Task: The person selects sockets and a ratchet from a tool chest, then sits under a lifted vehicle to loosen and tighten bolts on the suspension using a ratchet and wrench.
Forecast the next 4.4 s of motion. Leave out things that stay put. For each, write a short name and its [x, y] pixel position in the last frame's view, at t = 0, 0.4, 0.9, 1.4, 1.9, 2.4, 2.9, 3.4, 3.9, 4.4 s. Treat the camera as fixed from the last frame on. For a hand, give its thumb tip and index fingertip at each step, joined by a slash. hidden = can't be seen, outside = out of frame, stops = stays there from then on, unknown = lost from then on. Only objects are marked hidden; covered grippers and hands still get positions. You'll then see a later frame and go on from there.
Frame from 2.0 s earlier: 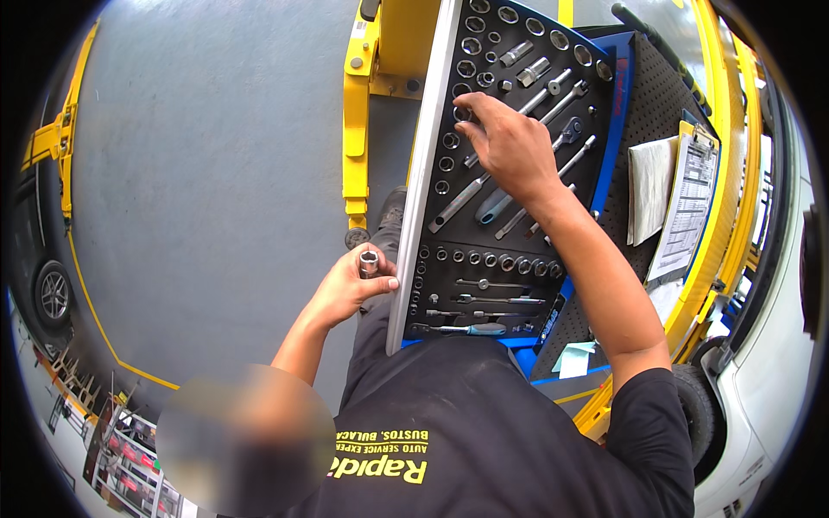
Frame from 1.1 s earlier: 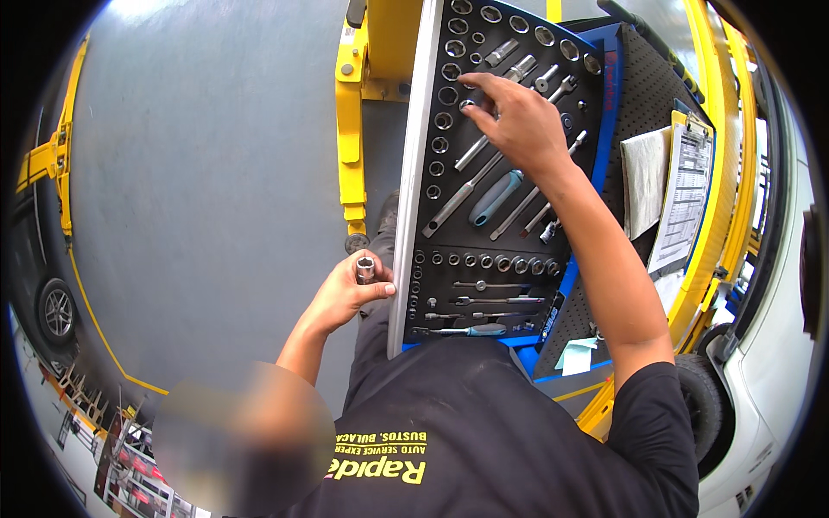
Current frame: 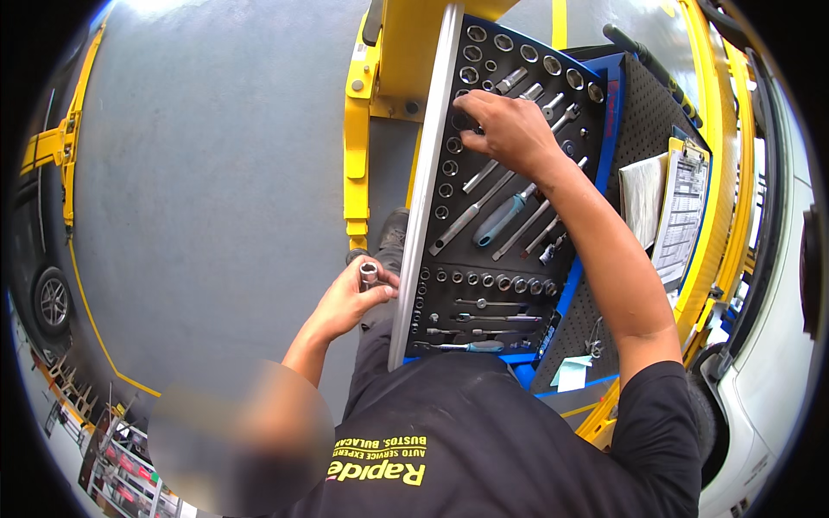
small chrome socket: [369, 273] [402, 181] hidden hidden hidden hidden hidden hidden hidden hidden
chrome socket: [461, 119] [521, 114] [583, 173] [582, 223] [585, 251] [606, 253] [602, 255] [595, 253] [591, 250] [487, 120]
chrome socket: hidden [580, 132] [625, 200] [616, 250] [613, 278] [628, 283] [627, 286] [621, 284] [618, 283] hidden
chrome socket: [464, 98] [464, 98] [464, 98] [464, 98] [512, 123] [591, 177] [576, 196] [563, 200] [561, 194] [393, 189]
left hand: [391, 287]/[382, 275] [418, 196]/[415, 170] [455, 125]/[458, 117] [446, 127]/[442, 111] [457, 103]/[447, 84] [567, 178]/[567, 136] [542, 202]/[547, 178] [525, 202]/[536, 188] [528, 204]/[578, 152] [375, 183]/[381, 158]
right hand: [467, 132]/[461, 105] [531, 133]/[526, 97] [589, 195]/[585, 159] [585, 240]/[589, 208] [589, 266]/[594, 237] [606, 272]/[610, 242] [603, 274]/[608, 245] [597, 273]/[604, 245] [593, 268]/[602, 242] [490, 133]/[497, 110]

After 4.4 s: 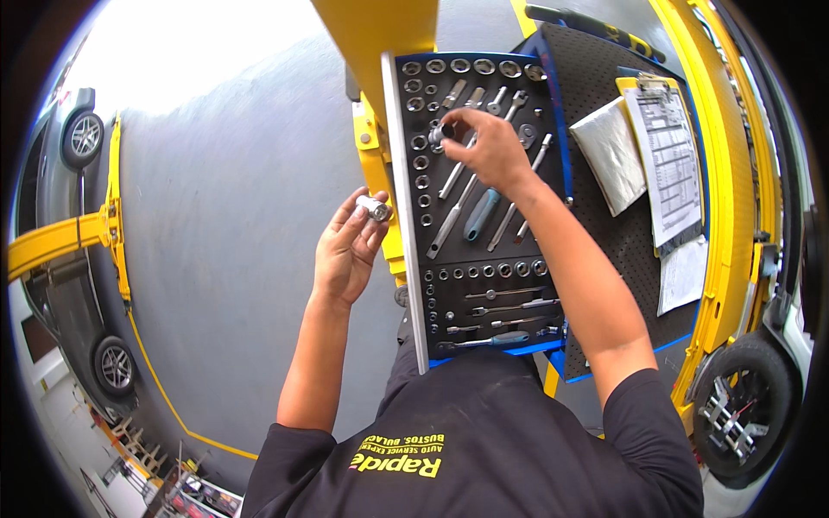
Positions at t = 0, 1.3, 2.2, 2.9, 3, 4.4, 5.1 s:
chrome socket: hidden hidden [488, 474] outside outside outside outside
chrome socket: [374, 208] [400, 268] [489, 224] outside outside outside outside
blue tool drawer with socket set: [479, 210] [479, 210] [504, 217] hidden hidden hidden hidden
left hand: [360, 207]/[367, 189] [387, 255]/[405, 253] [480, 202]/[490, 206] outside outside outside outside
right hand: [446, 143]/[449, 123] [463, 202]/[497, 154] [477, 469]/[490, 455] outside outside outside outside

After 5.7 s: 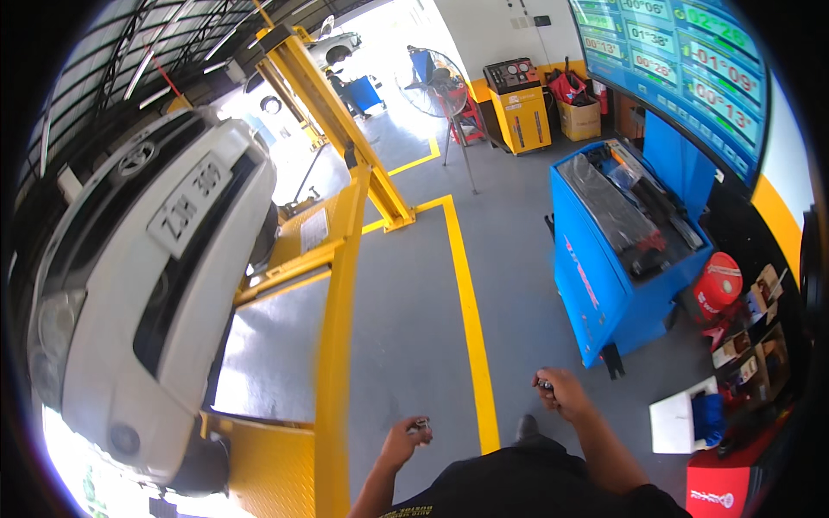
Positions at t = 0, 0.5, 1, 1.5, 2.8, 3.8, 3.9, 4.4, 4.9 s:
chrome socket: [543, 383] [476, 226] [448, 260] [433, 311] hidden hidden hidden hidden hidden
chrome socket: [420, 427] [391, 292] [416, 309] [432, 318] [402, 323] hidden hidden [353, 439] [361, 437]
left hand: [428, 429]/[426, 419] [387, 286]/[392, 292] [435, 278]/[439, 286] [437, 311]/[435, 314] [405, 322]/[406, 319] [373, 390]/[371, 391] [367, 414]/[363, 415] [349, 438]/[345, 441] [360, 437]/[357, 441]
right hand: [542, 374]/[536, 387] [463, 227]/[467, 232] [443, 260]/[447, 265] [432, 307]/[438, 312] [395, 296]/[398, 296] [423, 327]/[423, 325] [413, 341]/[411, 338] [393, 352]/[389, 345] [402, 351]/[397, 345]

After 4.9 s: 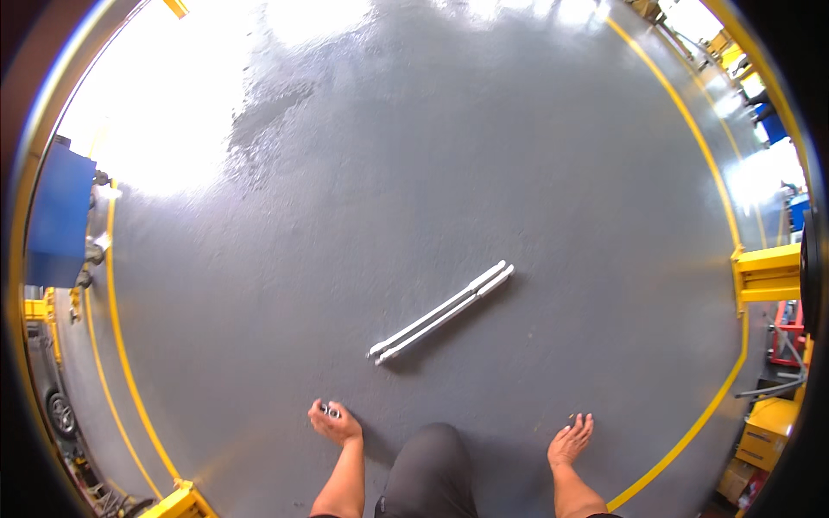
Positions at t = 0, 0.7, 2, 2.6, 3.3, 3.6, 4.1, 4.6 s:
chrome socket: [332, 412] [305, 374] [294, 244] [240, 224] [109, 172] [117, 189] [103, 145] [115, 160]
long chrome breaker bar: [437, 310] [428, 312] [301, 39] outside [126, 11] [203, 30] [213, 43] [191, 54]
long chrome breaker bar: [446, 316] [440, 318] [296, 27] outside hidden [212, 13] [216, 26] [193, 37]
left hand: [330, 405]/[318, 402] [310, 359]/[300, 357] [297, 241]/[283, 239] [262, 213]/[267, 225] [103, 147]/[123, 170] [99, 176]/[123, 179] [112, 122]/[115, 137] [97, 153]/[104, 148]
right hand: [567, 427]/[581, 413] [453, 337]/[435, 319] [325, 40]/[340, 35] outside [124, 30]/[164, 39] [193, 66]/[219, 80] [183, 83]/[208, 96] [181, 99]/[204, 105]

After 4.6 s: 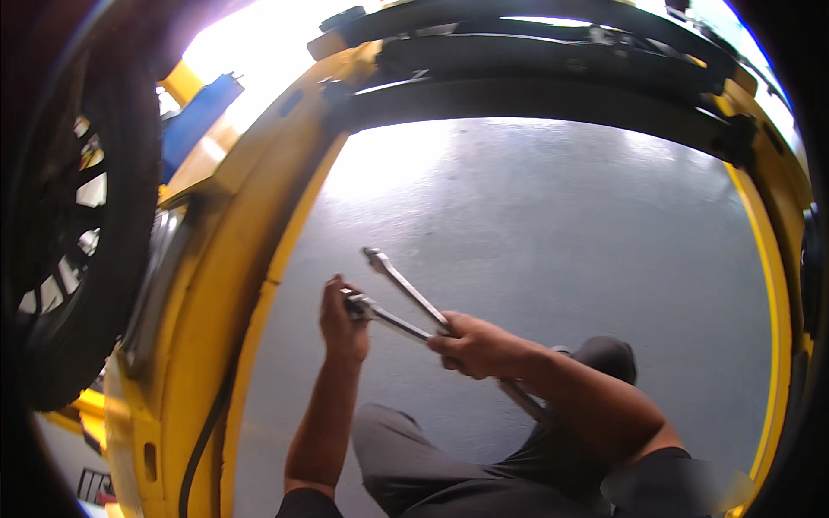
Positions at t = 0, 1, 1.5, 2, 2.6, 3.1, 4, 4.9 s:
chrome socket: hidden hidden [331, 378] [333, 376] [359, 359] [302, 362] [329, 337] [345, 391]
chrome socket: [350, 302] [342, 327] [336, 348] [325, 361] [402, 342] [435, 438] [411, 430] [415, 460]
long chrome breaker bar: [447, 346] [445, 374] [442, 388] [440, 394] [468, 377] [473, 408] [485, 398] [487, 412]
long chrome breaker bar: [451, 330] [439, 351] [441, 358] [436, 369] [453, 345] [439, 384] [471, 378] [467, 403]
left hand: [334, 282]/[341, 283] [364, 313]/[377, 339] [296, 326]/[340, 325] [298, 328]/[348, 331] [341, 342]/[356, 336] [306, 367]/[324, 347] [321, 332]/[330, 316] [354, 387]/[354, 379]
right hand: [426, 341]/[437, 346] [431, 364]/[444, 366] [443, 370]/[438, 382] [429, 374]/[431, 383] [448, 346]/[453, 364] [444, 390]/[448, 408] [453, 388]/[471, 398] [450, 413]/[468, 418]

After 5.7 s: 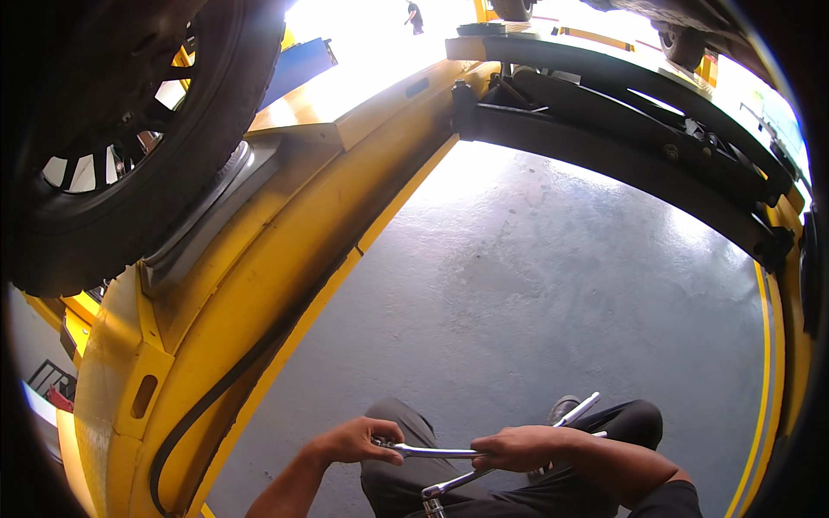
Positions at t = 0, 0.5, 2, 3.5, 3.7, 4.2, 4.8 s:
chrome socket: [380, 442] hidden hidden [431, 307] [428, 314] [473, 229] [572, 174]
chrome socket: [434, 509] [429, 502] [444, 511] [425, 345] [436, 346] [520, 294] hidden
long chrome breaker bar: [516, 453] [515, 450] [524, 444] [486, 400] [491, 401] [439, 366] [299, 81]
long chrome breaker bar: [492, 453] [492, 449] [497, 450] [490, 382] [491, 382] [552, 344] [611, 316]
left hand: [403, 459]/[403, 448] [407, 446]/[403, 444] [407, 459]/[394, 466] [409, 350]/[450, 334] [421, 354]/[455, 341] [521, 316]/[514, 278] unknown
right hand: [471, 463]/[482, 462] [469, 458]/[483, 459] [477, 457]/[486, 463] [471, 383]/[468, 391] [475, 388]/[469, 395] [535, 346]/[528, 337] [606, 293]/[583, 288]

